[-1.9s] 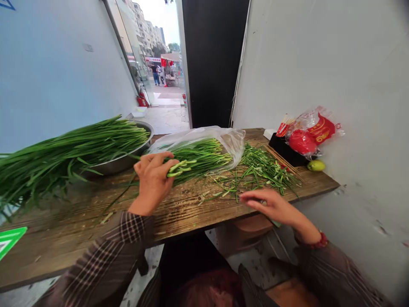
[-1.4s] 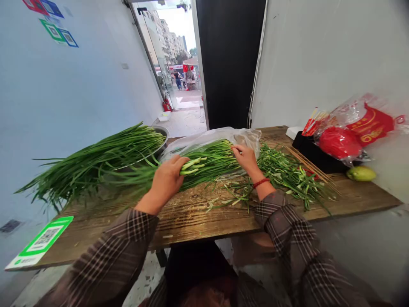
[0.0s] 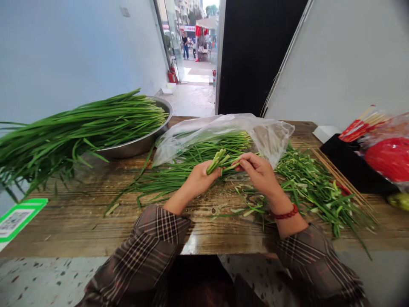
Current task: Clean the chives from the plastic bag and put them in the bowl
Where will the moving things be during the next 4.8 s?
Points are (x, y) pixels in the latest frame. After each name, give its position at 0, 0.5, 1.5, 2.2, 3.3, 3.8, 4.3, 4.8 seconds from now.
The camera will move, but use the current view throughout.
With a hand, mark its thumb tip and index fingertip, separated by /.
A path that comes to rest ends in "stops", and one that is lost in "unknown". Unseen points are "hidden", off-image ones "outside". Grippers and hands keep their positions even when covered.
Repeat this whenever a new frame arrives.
bunch of green chives: (214, 164) (211, 161) (219, 167) (218, 164) (206, 155) (207, 157) (222, 172) (209, 158)
left hand: (221, 170)/(221, 175) (221, 168)/(214, 176) (224, 172)/(218, 179) (223, 171)/(219, 180) (210, 161)/(212, 159) (214, 160)/(214, 160) (217, 173)/(225, 167) (215, 162)/(213, 165)
right hand: (240, 161)/(236, 165) (233, 167)/(232, 167) (238, 163)/(239, 161) (237, 163)/(233, 156) (254, 152)/(249, 148) (247, 155)/(245, 155) (231, 166)/(227, 169) (266, 146)/(258, 153)

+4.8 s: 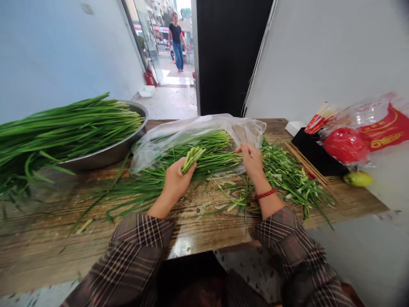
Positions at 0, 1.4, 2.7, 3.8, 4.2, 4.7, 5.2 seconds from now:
bunch of green chives: (190, 160) (201, 170) (193, 165) (198, 166) (194, 163) (186, 158) (188, 161)
left hand: (196, 164)/(194, 167) (203, 172)/(201, 177) (198, 166)/(199, 159) (203, 171)/(203, 172) (199, 168)/(198, 169) (195, 164)/(192, 162) (200, 162)/(201, 161)
right hand: (243, 144)/(237, 151) (227, 153)/(225, 158) (219, 163)/(217, 165) (216, 164)/(218, 164) (244, 145)/(241, 156) (232, 160)/(231, 159) (226, 156)/(224, 159)

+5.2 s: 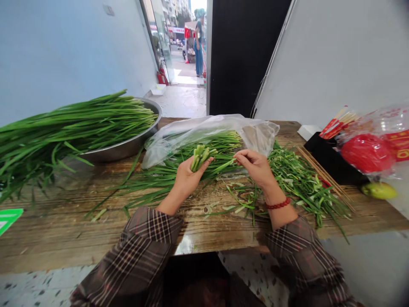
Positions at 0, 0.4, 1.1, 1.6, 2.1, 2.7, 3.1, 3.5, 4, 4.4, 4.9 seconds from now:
bunch of green chives: (198, 159) (209, 164) (205, 162) (214, 173) (197, 156) (194, 157) (195, 159) (212, 167) (211, 166) (206, 164) (210, 168)
left hand: (210, 161)/(211, 160) (217, 170)/(214, 178) (213, 168)/(213, 168) (211, 176)/(212, 176) (205, 161)/(203, 160) (205, 160)/(203, 160) (206, 161)/(206, 158) (216, 172)/(215, 172) (215, 171)/(213, 171) (210, 169)/(209, 170) (211, 173)/(210, 174)
right hand: (237, 157)/(234, 159) (230, 159)/(227, 160) (242, 154)/(238, 154) (237, 156)/(235, 161) (249, 152)/(246, 152) (246, 154)/(244, 157) (238, 158)/(237, 155) (232, 161)/(230, 158) (221, 170)/(221, 154) (240, 157)/(236, 157) (225, 169)/(223, 170)

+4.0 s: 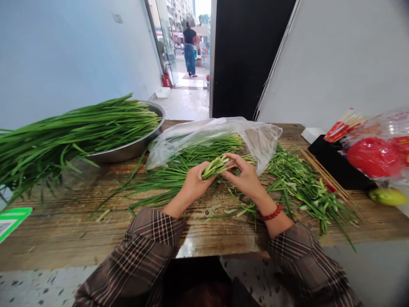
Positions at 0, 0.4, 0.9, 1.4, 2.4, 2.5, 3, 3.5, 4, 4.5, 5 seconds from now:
bunch of green chives: (213, 168) (208, 166) (212, 170) (215, 174) (215, 174) (215, 173) (215, 172) (187, 171) (227, 146) (266, 130) (291, 176)
left hand: (217, 173)/(216, 173) (212, 171)/(211, 172) (213, 175)/(212, 177) (211, 177)/(214, 177) (216, 178)/(221, 176) (214, 179)/(219, 177) (210, 179)/(216, 172) (211, 178)/(214, 156) (189, 168)/(196, 155) (172, 162)/(175, 150) (181, 173)/(192, 163)
right hand: (223, 172)/(223, 156) (243, 160)/(239, 159) (227, 172)/(225, 172) (227, 165)/(226, 167) (230, 166)/(228, 168) (234, 164)/(229, 164) (238, 174)/(233, 145) (202, 169)/(204, 157) (280, 99)/(276, 115) outside unknown

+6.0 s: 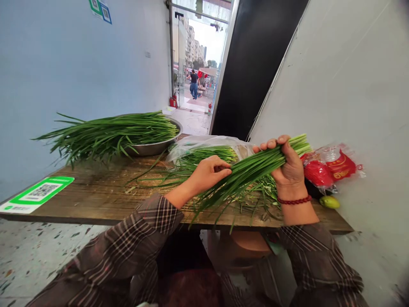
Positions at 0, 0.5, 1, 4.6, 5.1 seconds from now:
bunch of green chives: (251, 169) (254, 169) (262, 163) hidden (263, 156)
left hand: (229, 171)/(231, 171) (220, 164)/(219, 167) (198, 162)/(196, 167) (197, 168)/(192, 177) (177, 154)/(176, 161)
right hand: (286, 142)/(282, 144) (291, 137)/(289, 145) (309, 136)/(306, 141) unknown

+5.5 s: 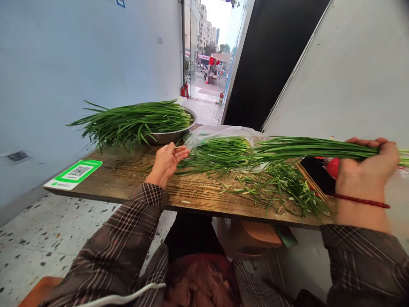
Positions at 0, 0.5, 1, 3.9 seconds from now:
bunch of green chives: (270, 164) (241, 205) (221, 178) (281, 157)
left hand: (176, 141)/(177, 146) (213, 111)/(214, 121) (201, 141)/(202, 149) (201, 156)/(203, 159)

